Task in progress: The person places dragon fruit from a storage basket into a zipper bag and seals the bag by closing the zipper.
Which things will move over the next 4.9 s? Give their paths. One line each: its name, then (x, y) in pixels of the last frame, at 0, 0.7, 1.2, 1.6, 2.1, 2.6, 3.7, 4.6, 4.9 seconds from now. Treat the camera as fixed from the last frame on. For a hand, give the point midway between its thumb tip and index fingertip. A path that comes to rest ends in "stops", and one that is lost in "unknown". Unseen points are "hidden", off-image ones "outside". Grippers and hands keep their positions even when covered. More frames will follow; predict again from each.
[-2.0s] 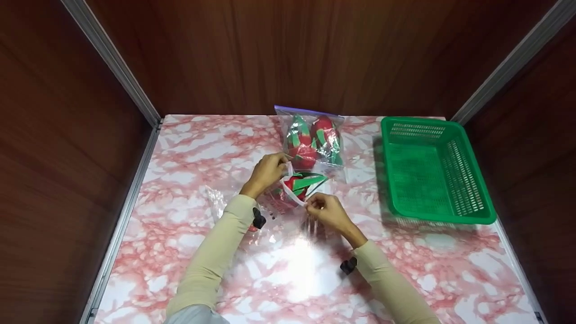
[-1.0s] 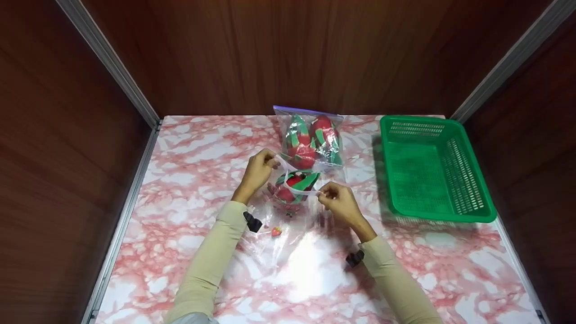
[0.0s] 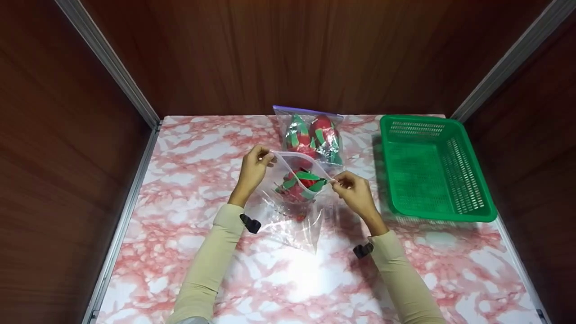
clear pink-zipper bag with dragon fruit: (297, 195) (299, 189) (303, 183) (306, 179) (307, 176) (313, 174) (308, 174) stops
left hand: (279, 151) (277, 149) (276, 147) (273, 145) (267, 143) (270, 145) (266, 147) (284, 120) (312, 115)
right hand: (337, 180) (345, 171) (352, 164) (360, 158) (363, 149) (372, 140) (363, 145) stops

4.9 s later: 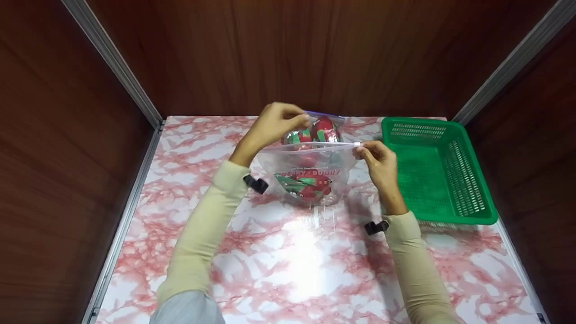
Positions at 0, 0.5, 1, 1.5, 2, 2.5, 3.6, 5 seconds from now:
clear pink-zipper bag with dragon fruit: (308, 175) (310, 175) (315, 176) (318, 177) (318, 178) (319, 177) (316, 175) (322, 174)
left hand: (314, 116) (348, 123) (360, 135) (362, 139) (360, 137) (360, 139) (340, 140) (316, 140)
right hand: (363, 145) (362, 144) (362, 145) (362, 144) (363, 145) (363, 144) (368, 143) (378, 142)

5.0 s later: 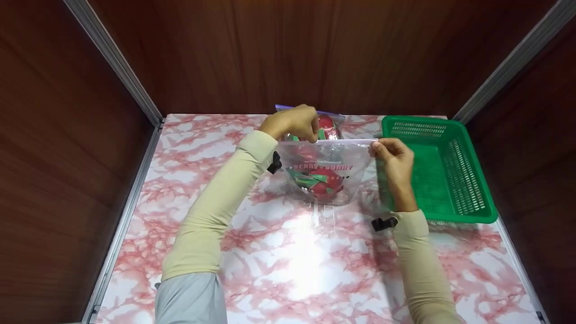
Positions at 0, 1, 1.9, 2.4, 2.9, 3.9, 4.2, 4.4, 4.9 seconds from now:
left hand: (317, 138) (307, 138) (296, 135) (289, 135) (286, 135) (298, 140) (303, 153) (307, 163) (309, 167)
right hand: (379, 140) (386, 140) (388, 140) (389, 140) (389, 141) (390, 143) stops

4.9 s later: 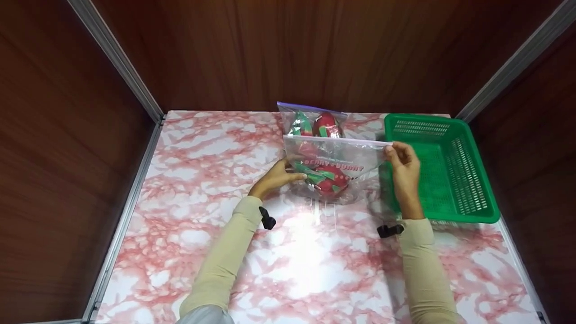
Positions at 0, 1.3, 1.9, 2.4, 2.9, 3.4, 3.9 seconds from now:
clear pink-zipper bag with dragon fruit: (333, 169) (334, 167) (333, 164) (331, 161) (328, 157) (321, 153) (311, 148)
left hand: (310, 165) (312, 168) (311, 163) (307, 160) (299, 158) (296, 159) (287, 162)
right hand: (392, 144) (350, 178) (349, 177) (347, 175) (345, 171) (339, 171) (330, 163)

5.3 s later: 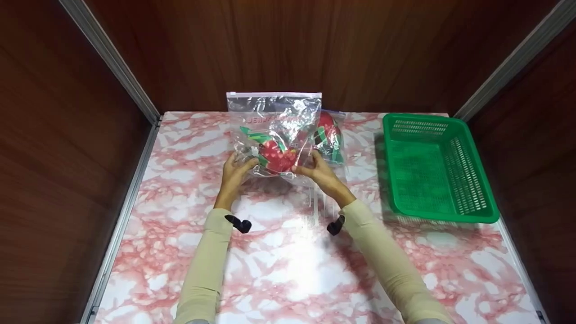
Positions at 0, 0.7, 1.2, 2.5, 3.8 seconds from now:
clear pink-zipper bag with dragon fruit: (274, 136) (255, 136) (247, 138) (240, 148) (245, 145)
left hand: (257, 151) (241, 151) (234, 152) (225, 155) (221, 151)
right hand: (300, 157) (287, 156) (280, 154) (273, 158) (277, 159)

